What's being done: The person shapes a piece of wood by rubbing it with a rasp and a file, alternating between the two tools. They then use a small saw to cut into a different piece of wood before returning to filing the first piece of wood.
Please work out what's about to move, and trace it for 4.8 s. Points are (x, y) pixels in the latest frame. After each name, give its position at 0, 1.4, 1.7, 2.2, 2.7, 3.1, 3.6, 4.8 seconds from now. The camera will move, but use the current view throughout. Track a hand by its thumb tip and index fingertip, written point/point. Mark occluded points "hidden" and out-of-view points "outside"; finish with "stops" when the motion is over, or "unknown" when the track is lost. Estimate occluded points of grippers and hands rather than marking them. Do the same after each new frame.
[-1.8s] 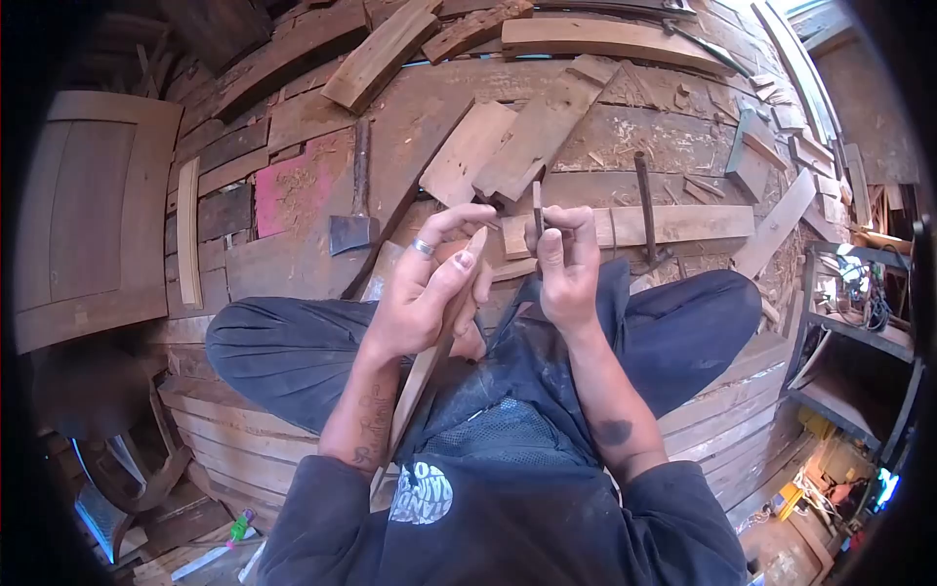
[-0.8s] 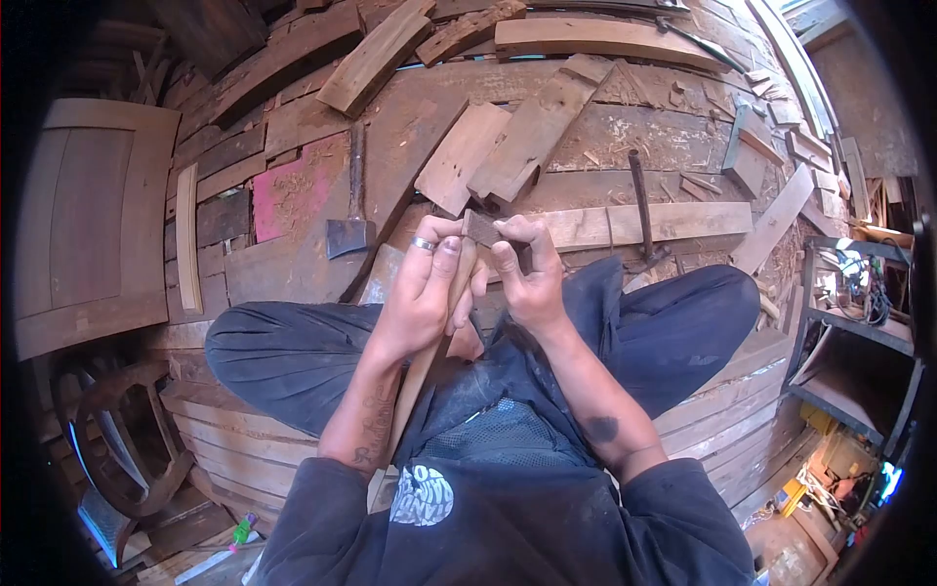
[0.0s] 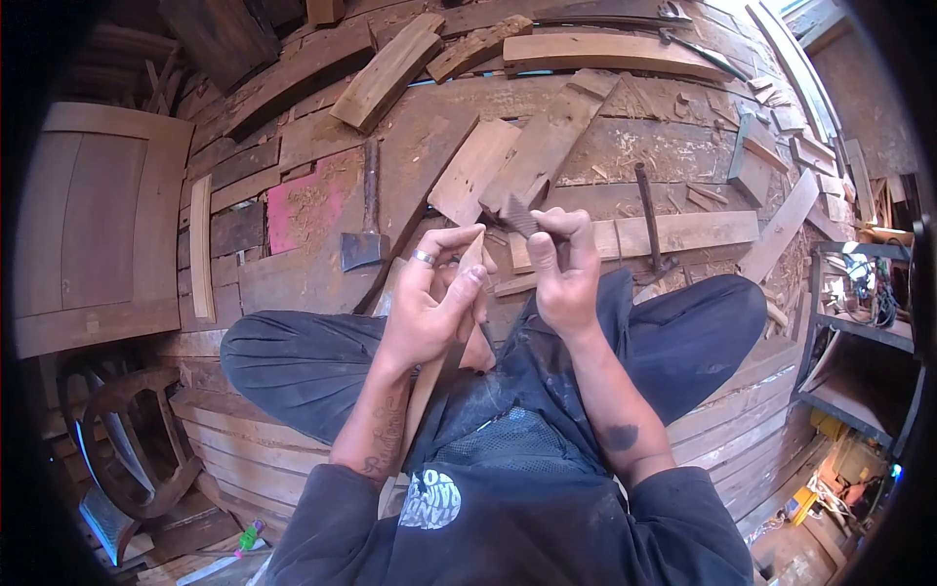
pointed wooden stick: (449, 322) (440, 290) (438, 272) (435, 282) (435, 264) (431, 258) (456, 300) (447, 272)
flat metal rasp: (526, 223) (473, 247) (484, 214) (456, 237) (475, 243) (527, 216) (453, 253) (488, 256)
left hand: (475, 260)/(479, 231) (439, 272)/(448, 249) (433, 253)/(449, 228) (428, 252)/(448, 239) (430, 269)/(441, 233) (427, 270)/(433, 230) (444, 285)/(452, 247) (447, 276)/(460, 264)
right hand: (530, 235)/(537, 223) (480, 262)/(487, 239) (495, 228)/(501, 217) (461, 250)/(474, 235) (473, 253)/(487, 239) (530, 227)/(534, 222) (456, 266)/(469, 243) (482, 271)/(506, 254)

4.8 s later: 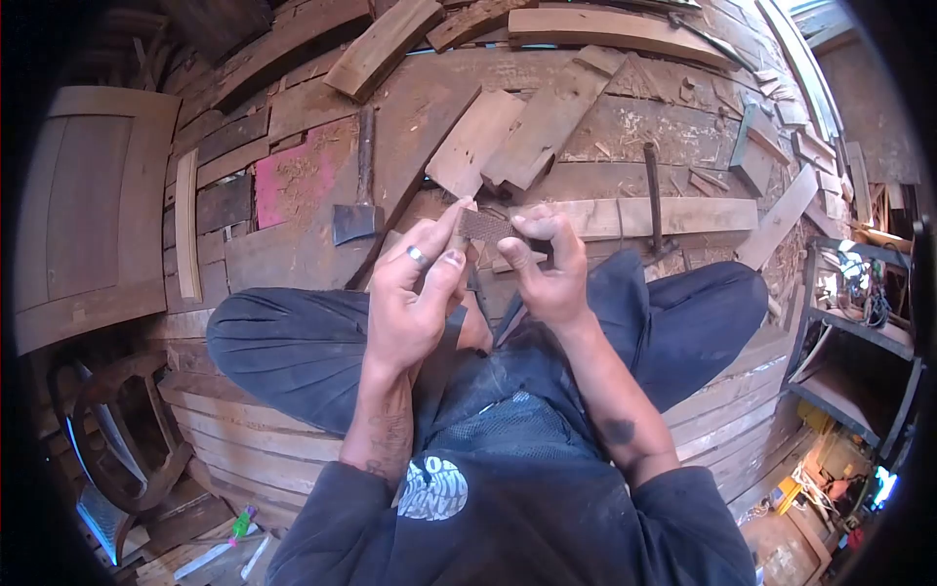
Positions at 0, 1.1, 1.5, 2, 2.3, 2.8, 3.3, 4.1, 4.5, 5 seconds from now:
pointed wooden stick: (457, 246) (455, 246) (488, 266) (494, 260) (489, 279) (490, 294) (472, 246) (450, 303) (461, 296) (453, 308)
flat metal rasp: (499, 230) (502, 236) (510, 236) (514, 239) (509, 250) (508, 250) (589, 199) (484, 240) (503, 241) (505, 244)
left hand: (458, 251)/(471, 238) (452, 257)/(464, 208) (485, 275)/(495, 274) (491, 269)/(507, 258) (484, 260)/(499, 240) (486, 267)/(505, 245) (466, 265)/(482, 214) (438, 255)/(469, 225) (453, 249)/(477, 214) (451, 251)/(477, 225)
right hand: (493, 246)/(519, 229) (498, 245)/(522, 226) (508, 263)/(533, 244) (517, 251)/(543, 232) (512, 249)/(540, 233) (510, 256)/(535, 239) (588, 216)/(595, 211) (488, 253)/(513, 230) (497, 252)/(525, 237) (498, 255)/(525, 233)

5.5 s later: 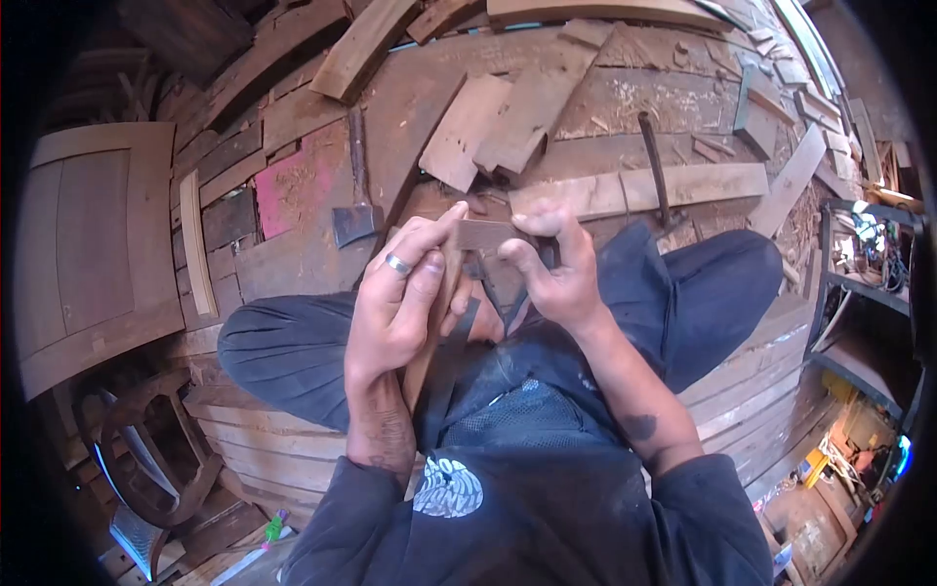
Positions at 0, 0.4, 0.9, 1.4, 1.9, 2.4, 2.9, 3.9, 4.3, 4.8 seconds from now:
pointed wooden stick: (442, 300) (466, 317) (438, 287) (419, 266) (400, 278) (378, 288) (387, 267) (413, 289) (484, 294) (505, 292)
flat metal rasp: (498, 236) (488, 234) (533, 204) (635, 142) (593, 157) (604, 101) (466, 233) (445, 242) (451, 216) (457, 200)
left hand: (438, 255)/(463, 211) (467, 274)/(488, 241) (431, 249)/(456, 199) (435, 259)/(424, 207) (381, 246)/(396, 197) (355, 248)/(380, 210) (410, 253)/(406, 215) (434, 265)/(442, 227) (506, 293)/(505, 269) (526, 299)/(520, 272)
right hand: (493, 247)/(520, 223) (488, 246)/(520, 225) (543, 206)/(556, 197) (649, 130)/(636, 121) (587, 166)/(587, 163) (596, 186)/(605, 133) (557, 316)/(509, 258) (542, 311)/(487, 253) (557, 310)/(505, 245) (559, 298)/(510, 230)

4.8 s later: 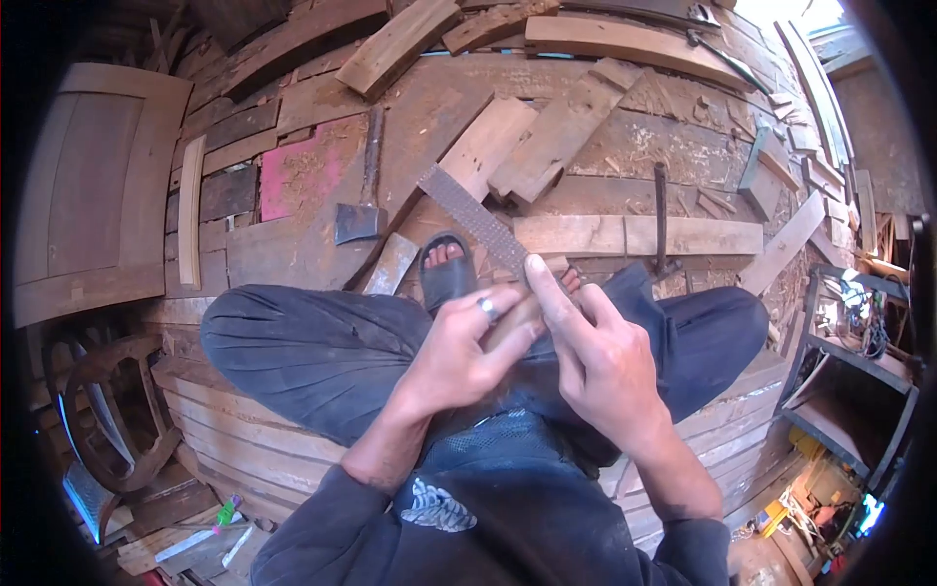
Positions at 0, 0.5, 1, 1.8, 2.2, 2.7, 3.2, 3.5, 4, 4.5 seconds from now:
pointed wooden stick: (511, 321) (518, 325) (516, 323) (530, 333) (504, 329) (504, 298) (507, 302) (491, 299) (513, 320) (511, 317)
flat metal rasp: (482, 224) (477, 237) (508, 247) (518, 250) (524, 283) (691, 196) (595, 243) (563, 274) (505, 271) (531, 281)
left hand: (531, 331)/(528, 303) (536, 322)/(556, 290) (537, 318)/(536, 303) (548, 336)/(557, 296) (514, 300)/(539, 291) (504, 295)/(521, 260) (518, 305)/(524, 263) (488, 285)/(506, 254) (538, 313)/(553, 288) (534, 309)/(546, 285)
right hand: (563, 334)/(531, 263) (562, 346)/(531, 281) (590, 353)/(567, 288) (593, 362)/(580, 299) (585, 376)/(572, 317) (670, 299)/(683, 247) (624, 339)/(630, 286) (604, 357)/(606, 305) (580, 359)/(570, 306) (586, 360)/(582, 309)

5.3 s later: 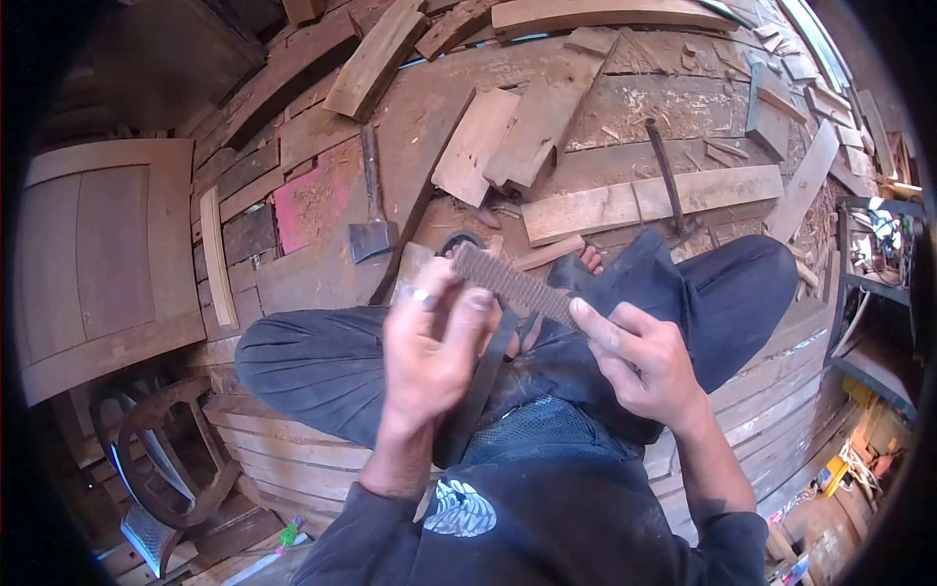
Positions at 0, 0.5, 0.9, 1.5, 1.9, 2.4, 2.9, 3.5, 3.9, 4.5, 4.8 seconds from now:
pointed wooden stick: (451, 311) (441, 314) (516, 333) (480, 293) (451, 303) (462, 326) (476, 336) (523, 324) (465, 313) (476, 293) (478, 310)
flat metal rasp: (517, 287) (506, 289) (478, 266) (597, 230) (622, 225) (563, 267) (492, 286) (473, 259) (511, 288) (646, 244) (527, 293)
left hand: (492, 287)/(499, 276) (477, 291)/(485, 272) (527, 318)/(528, 308) (481, 300)/(473, 243) (453, 295)/(467, 237) (461, 289)/(486, 245) (497, 310)/(514, 282) (527, 326)/(543, 307) (488, 313)/(505, 275) (479, 301)/(489, 267) (493, 314)/(495, 289)
right hand: (598, 343)/(567, 293) (606, 352)/(572, 303) (598, 351)/(569, 296) (650, 314)/(643, 259) (656, 321)/(655, 267) (619, 347)/(613, 296) (576, 353)/(546, 305) (592, 340)/(558, 288) (590, 347)/(554, 300) (677, 328)/(677, 275) (608, 361)/(585, 313)

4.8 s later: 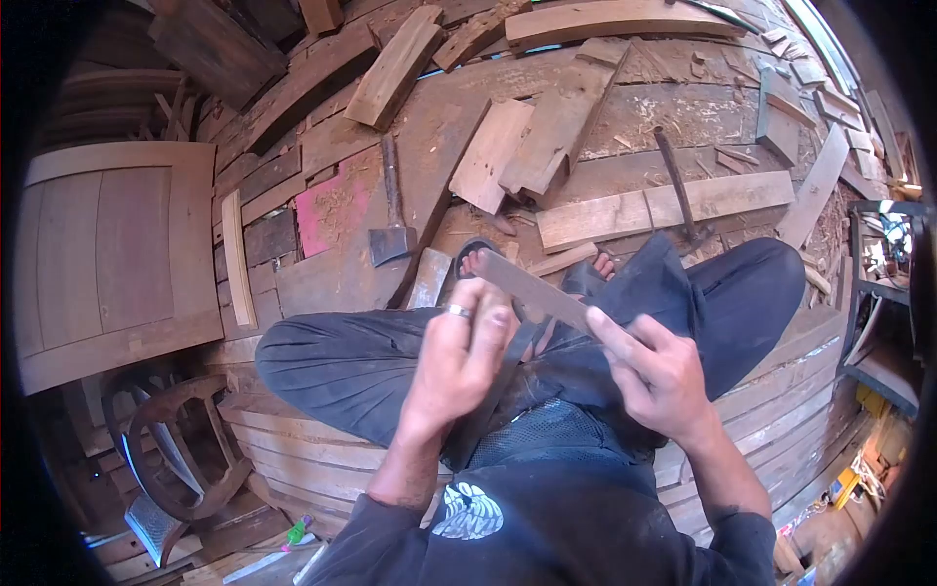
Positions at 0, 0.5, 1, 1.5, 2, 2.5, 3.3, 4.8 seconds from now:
pointed wooden stick: (489, 306) (490, 303) (523, 301) (486, 287) (478, 292) (513, 314) (548, 301) (459, 312)
flat metal rasp: (536, 292) (528, 281) (532, 260) (519, 243) (520, 274) (490, 256) (516, 221) (473, 259)
left hand: (503, 310)/(506, 288) (501, 305)/(513, 291) (530, 306)/(529, 285) (485, 290)/(501, 283) (480, 294)/(498, 303) (525, 313)/(531, 307) (529, 297)/(524, 275) (441, 275)/(484, 251)
right hand: (614, 359)/(590, 309) (620, 350)/(592, 296) (623, 339)/(600, 287) (611, 329)/(594, 273) (605, 343)/(575, 290) (604, 325)/(574, 280) (613, 317)/(588, 252) (568, 318)/(538, 271)

